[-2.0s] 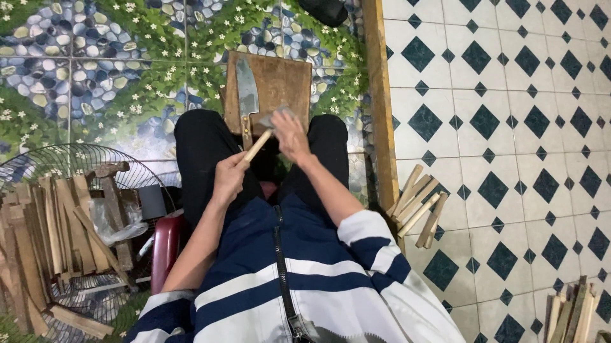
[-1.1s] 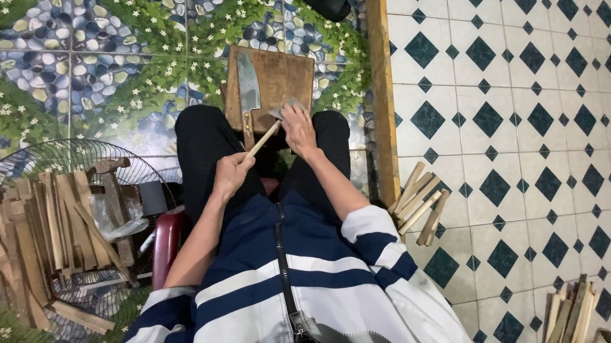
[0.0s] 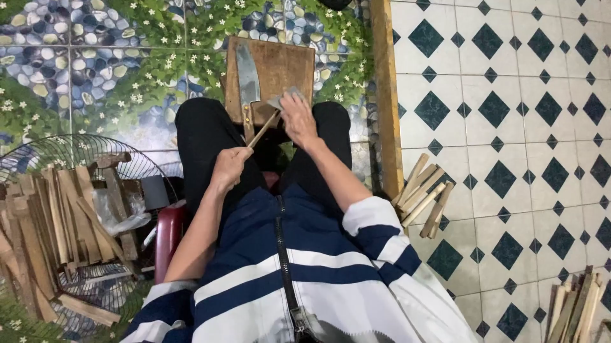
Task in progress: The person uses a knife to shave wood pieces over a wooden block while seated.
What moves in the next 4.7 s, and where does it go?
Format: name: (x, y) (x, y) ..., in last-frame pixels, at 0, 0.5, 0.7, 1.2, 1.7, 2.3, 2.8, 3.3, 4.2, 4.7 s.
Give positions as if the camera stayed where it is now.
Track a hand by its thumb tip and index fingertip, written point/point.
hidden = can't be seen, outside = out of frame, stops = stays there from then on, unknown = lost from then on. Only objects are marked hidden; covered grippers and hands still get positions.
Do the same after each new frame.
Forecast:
flat wooden stick: (261, 133) (258, 134) (260, 127) (260, 127) (258, 127) (258, 131) (255, 134) (253, 133) (259, 97) (265, 96)
gray sandpaper piece: (287, 99) (281, 101) (257, 131) (255, 130) (252, 134) (255, 132) (252, 129) (259, 119) (281, 108) (280, 108)
left hand: (247, 149)/(252, 154) (247, 149)/(254, 151) (244, 150)/(250, 154) (244, 147)/(246, 155) (247, 147)/(249, 152) (247, 145)/(248, 141) (247, 159)/(253, 144) (254, 139)/(253, 127) (269, 76)/(244, 98) (272, 74)/(250, 97)
right hand: (281, 111)/(280, 97) (278, 113)/(276, 99) (254, 148)/(249, 133) (257, 144)/(247, 130) (252, 150)/(244, 137) (258, 143)/(249, 131) (255, 141)/(246, 129) (261, 129)/(252, 115) (284, 108)/(278, 95) (280, 109)/(276, 98)

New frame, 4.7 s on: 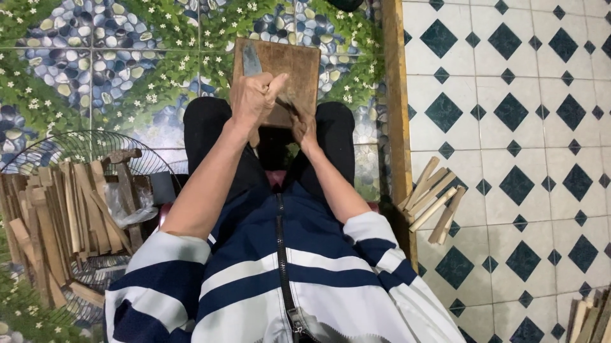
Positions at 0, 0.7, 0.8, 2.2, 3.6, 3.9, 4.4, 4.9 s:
flat wooden stick: (276, 98) (273, 102) (274, 101) (252, 104) (248, 111) (253, 111) (256, 109) (252, 115)
gray sandpaper piece: (291, 111) (284, 120) (283, 119) (257, 105) (254, 109) (267, 112) (283, 106) (271, 107)
left hand: (283, 76)/(262, 99) (280, 74)/(269, 93) (281, 74)/(258, 98) (247, 78)/(239, 106) (239, 88)/(235, 110) (243, 90)/(240, 112) (240, 94)/(240, 110) (235, 105)/(238, 118)
right hand: (292, 111)/(288, 100) (277, 105)/(272, 94) (275, 107)/(272, 94) (261, 115)/(250, 94) (261, 116)/(246, 103) (277, 123)/(263, 103) (289, 117)/(277, 100) (273, 118)/(264, 105)

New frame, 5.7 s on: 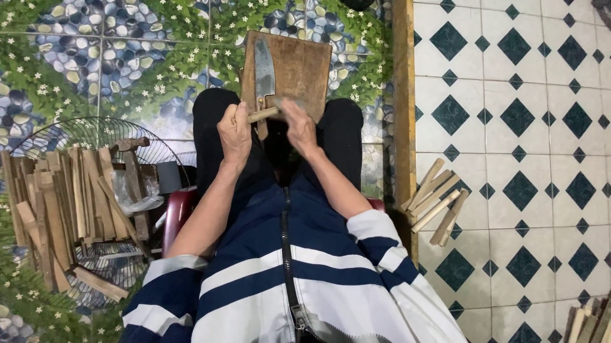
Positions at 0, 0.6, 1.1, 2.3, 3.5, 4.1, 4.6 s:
gray sandpaper piece: (284, 105) (286, 103) (284, 100) (279, 98) (281, 103) (268, 108) (287, 98)
left hand: (241, 105)/(247, 120) (250, 111)/(253, 121) (261, 107)/(261, 115) (267, 120)/(264, 112) (264, 116)/(258, 109) (256, 119)/(250, 117) (268, 125)/(259, 116)
right hand: (289, 116)/(281, 101) (291, 115)/(280, 100) (283, 110)/(278, 96) (282, 107)/(271, 94) (288, 113)/(279, 98) (269, 121)/(258, 106) (294, 109)/(283, 95)

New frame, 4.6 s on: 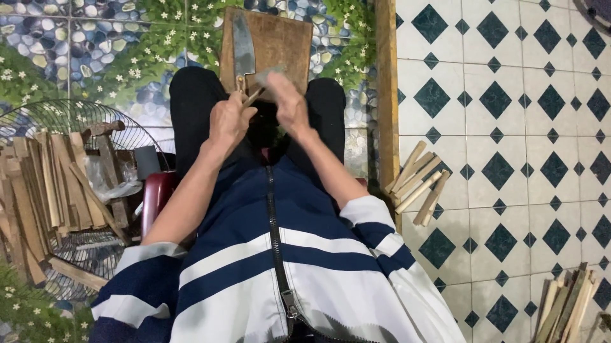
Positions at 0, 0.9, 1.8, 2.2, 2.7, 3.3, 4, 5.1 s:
gray sandpaper piece: (271, 80) (280, 79) (274, 82) (251, 88) (255, 87) (277, 80) (270, 87) (256, 95)
right hand: (279, 92)/(267, 77) (273, 87)/(270, 74) (271, 93)/(269, 77) (253, 100)/(246, 88) (256, 99)/(249, 86) (268, 90)/(264, 78) (268, 94)/(261, 80) (255, 110)/(245, 96)

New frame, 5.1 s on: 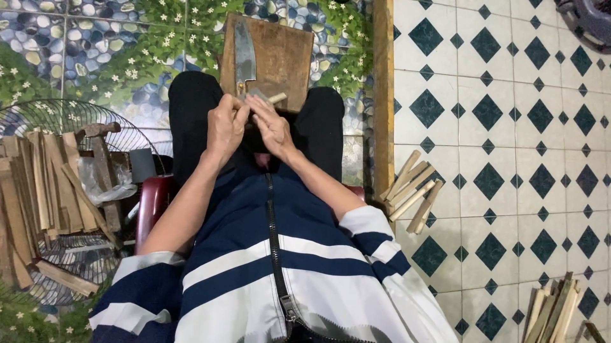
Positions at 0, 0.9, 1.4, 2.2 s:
gray sandpaper piece: (257, 100) (275, 88) (279, 87) (257, 94)
left hand: (246, 106)/(242, 110) (253, 113)/(243, 107) (252, 114)/(244, 107) (251, 118)/(245, 110)
right hand: (255, 114)/(246, 100) (271, 95)/(265, 84) (273, 93)/(267, 83) (259, 107)/(249, 95)

